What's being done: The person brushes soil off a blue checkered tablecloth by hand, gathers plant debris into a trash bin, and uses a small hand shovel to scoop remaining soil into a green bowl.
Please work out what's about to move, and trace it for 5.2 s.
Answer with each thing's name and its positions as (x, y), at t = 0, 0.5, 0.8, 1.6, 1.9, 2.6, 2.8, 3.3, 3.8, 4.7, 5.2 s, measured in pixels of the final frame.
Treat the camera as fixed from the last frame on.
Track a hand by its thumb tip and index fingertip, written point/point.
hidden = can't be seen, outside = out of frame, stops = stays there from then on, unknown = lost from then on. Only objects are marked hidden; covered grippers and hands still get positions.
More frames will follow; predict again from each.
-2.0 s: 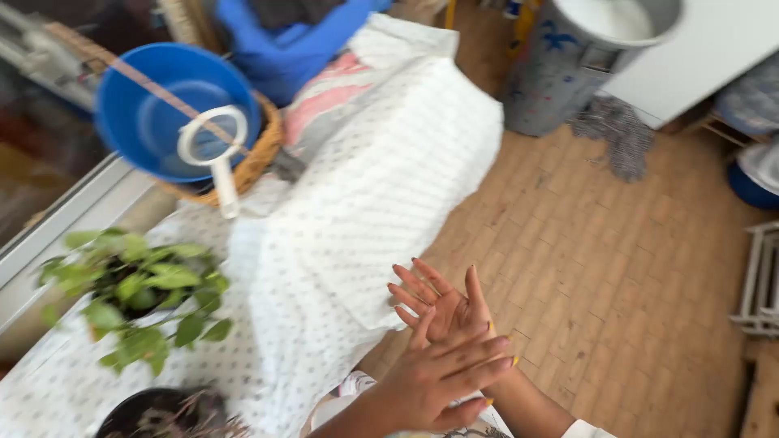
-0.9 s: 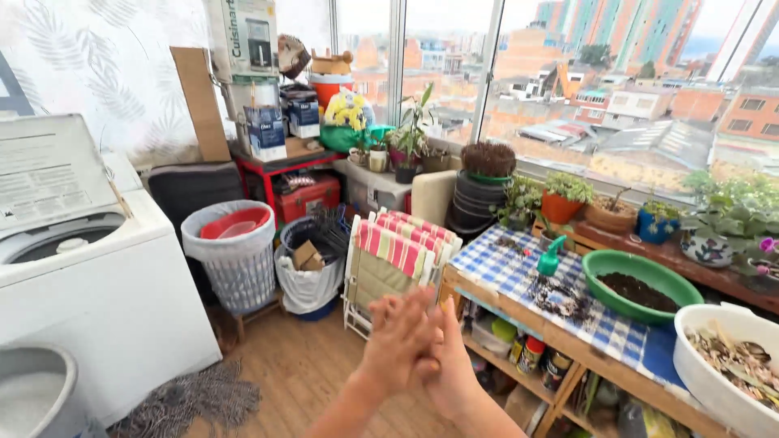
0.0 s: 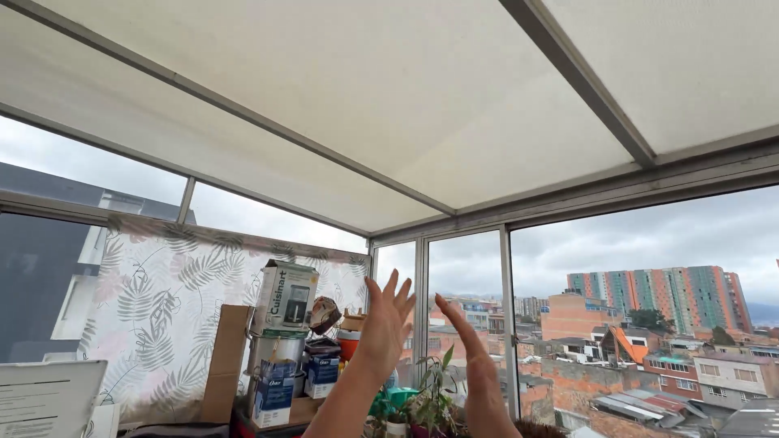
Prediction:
left hand: (367, 281)/(396, 271) (462, 306)/(463, 262) (433, 278)/(447, 277) (381, 295)/(443, 274) (410, 312)/(440, 270) (439, 318)/(444, 268) (427, 308)/(429, 264) (426, 305)/(432, 267) (431, 309)/(433, 274) outside outside
right hand: (472, 349)/(448, 302) (507, 338)/(476, 309) (479, 339)/(468, 280) (551, 305)/(541, 286) (524, 316)/(521, 291) (509, 321)/(514, 291) (506, 315)/(512, 287) (515, 312)/(528, 285) (501, 317)/(514, 287) outside outside

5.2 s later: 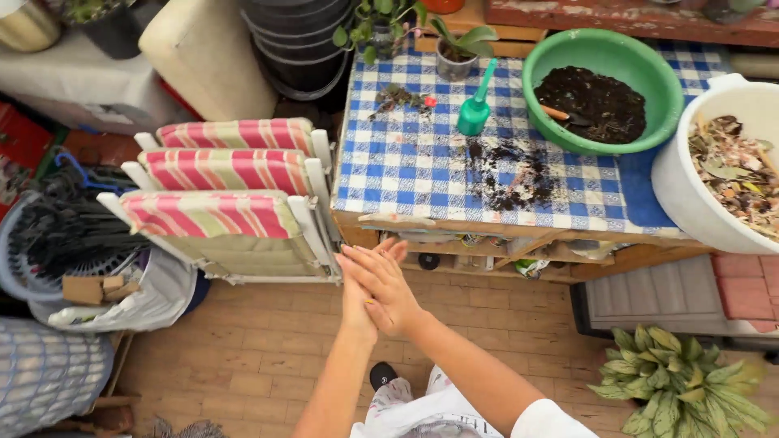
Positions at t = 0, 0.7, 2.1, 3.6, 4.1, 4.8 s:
green spray bottle: (476, 108) (476, 108) (358, 103) stops
small pile of loose soil: (511, 175) (511, 175) (511, 175) (487, 169) (484, 186) (485, 178)
left hand: (339, 269)/(348, 239) (436, 192)/(410, 164) (373, 121)/(329, 90) (483, 135)/(476, 112) (484, 149)/(484, 124) (485, 158)/(479, 143)
right hand: (375, 268)/(357, 242) (578, 212)/(540, 214) (472, 150)/(455, 157) (502, 157)/(507, 148) (495, 165)/(505, 150) (499, 170)/(512, 164)

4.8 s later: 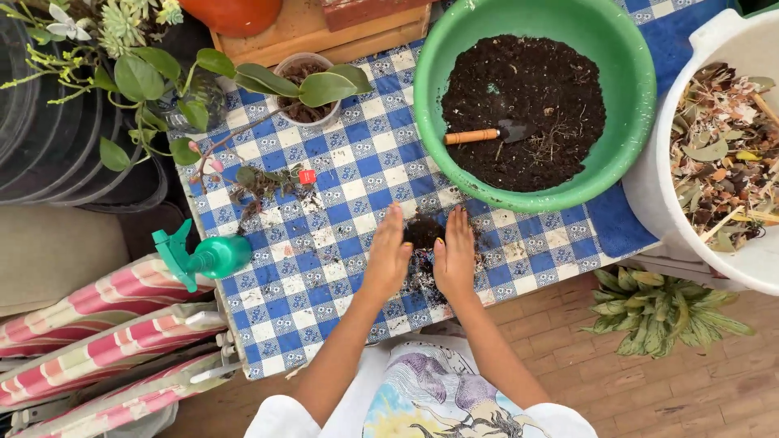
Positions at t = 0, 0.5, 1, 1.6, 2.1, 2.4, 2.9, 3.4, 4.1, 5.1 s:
small pile of loose soil: (422, 247) (447, 256) (436, 258) (433, 260) (420, 261) (413, 257) (423, 261) (423, 261) (426, 261) (429, 259)
left hand: (412, 242)/(399, 207) (437, 261)/(417, 223) (431, 260)/(421, 223) (418, 249)/(411, 212) (337, 247)/(308, 223) (353, 228)/(324, 199) (357, 224)/(336, 193) (381, 227)/(372, 191) (415, 263)/(402, 227) (406, 278)/(406, 274)
right hand: (436, 242)/(449, 213) (503, 257)/(504, 223) (470, 239)/(464, 207) (490, 247)/(475, 220) (433, 242)/(420, 215) (423, 240)/(407, 212) (443, 234)/(432, 208) (468, 243)/(458, 219) (492, 262)/(478, 233) (467, 277)/(470, 259)

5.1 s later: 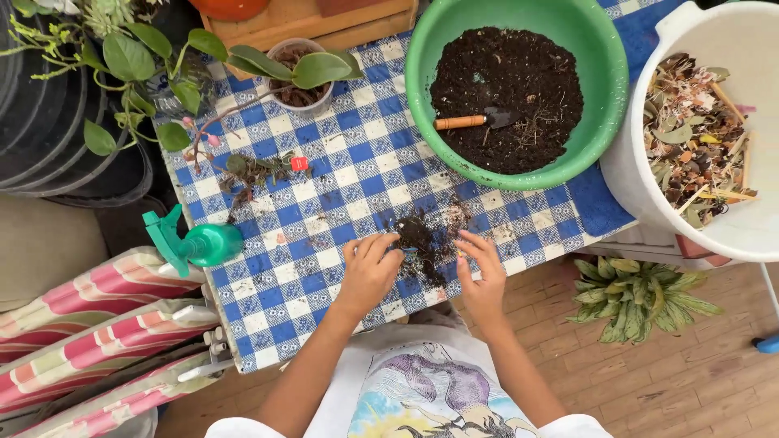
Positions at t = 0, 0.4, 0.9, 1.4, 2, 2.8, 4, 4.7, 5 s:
tiny blue scrap: hidden (436, 259) (519, 288) (531, 340) (502, 334) hidden hidden hidden hidden
left hand: (400, 262)/(400, 257) (427, 268)/(426, 260) (401, 258)/(401, 252) (421, 239)/(421, 233) (486, 350)/(497, 333) (276, 287)/(282, 283) (342, 231)/(345, 224) (390, 229)/(392, 202) (342, 242)/(351, 216)
right hand: (460, 257)/(462, 239) (444, 264)/(441, 257) (515, 292)/(526, 289) (547, 346)/(547, 326) (548, 331)/(506, 311) (341, 208)/(327, 203) (439, 233)/(457, 203) (447, 232)/(444, 207) (416, 251)/(399, 246)

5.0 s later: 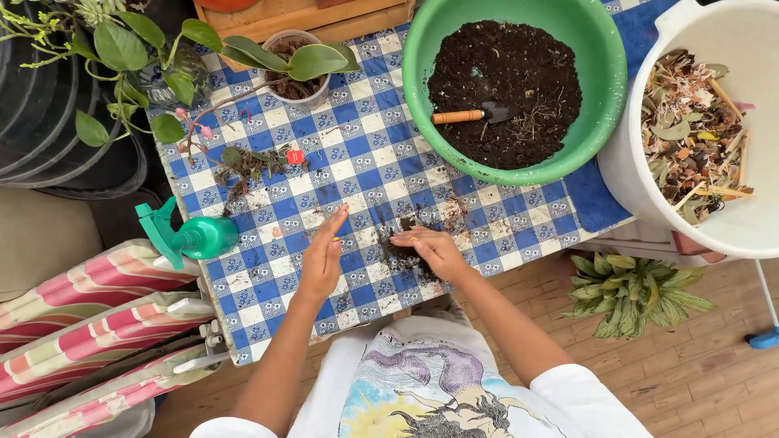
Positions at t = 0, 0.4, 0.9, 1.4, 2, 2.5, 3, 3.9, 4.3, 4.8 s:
small pile of loose soil: (408, 249) (413, 246) (429, 263) (429, 268) (427, 281) (429, 290) (436, 294) (450, 300) (546, 116) hidden
left hand: (337, 237)/(345, 211) (384, 214)/(397, 208) (438, 240)/(447, 244) (427, 260)/(441, 256) (401, 276)/(421, 259) (443, 244)/(455, 250) (454, 293)/(463, 295) (355, 281)/(394, 265) (439, 136)/(475, 129) (320, 188)/(276, 187)
right hand: (411, 246)/(394, 241) (485, 288)/(465, 298) (433, 276)/(406, 297) (430, 278)/(410, 300) (427, 281)/(409, 287) (428, 280)/(409, 295) (428, 288)/(420, 299) (444, 289)/(427, 296) (543, 98)/(518, 91) (386, 168)/(373, 130)

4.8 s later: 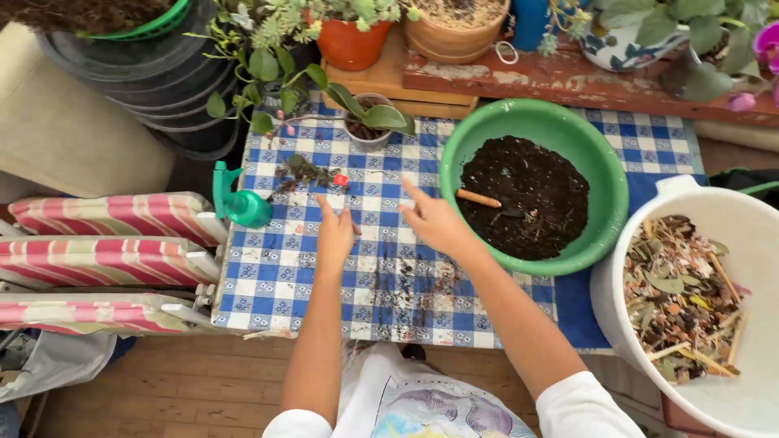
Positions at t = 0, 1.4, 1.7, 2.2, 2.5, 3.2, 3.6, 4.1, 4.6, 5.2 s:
clump of plant debris with red tag: (306, 175) (356, 206) (352, 209) (329, 185) stops
left hand: (346, 209)/(315, 196) (358, 223)/(363, 198) (352, 234)/(361, 209) (344, 228)/(350, 209) (367, 257)/(367, 218) (379, 321)/(401, 281) (430, 269)/(440, 278) (421, 314)/(432, 319) (412, 331)/(426, 338) (385, 295)/(395, 264)
right hand: (402, 211)/(404, 180) (389, 243)/(390, 234) (393, 253)/(394, 243) (437, 271)/(449, 257) (381, 285)/(395, 260) (442, 307)/(429, 294) (404, 357)/(381, 366) (397, 338)/(373, 346) (396, 346)/(379, 351) (389, 340)/(362, 349)

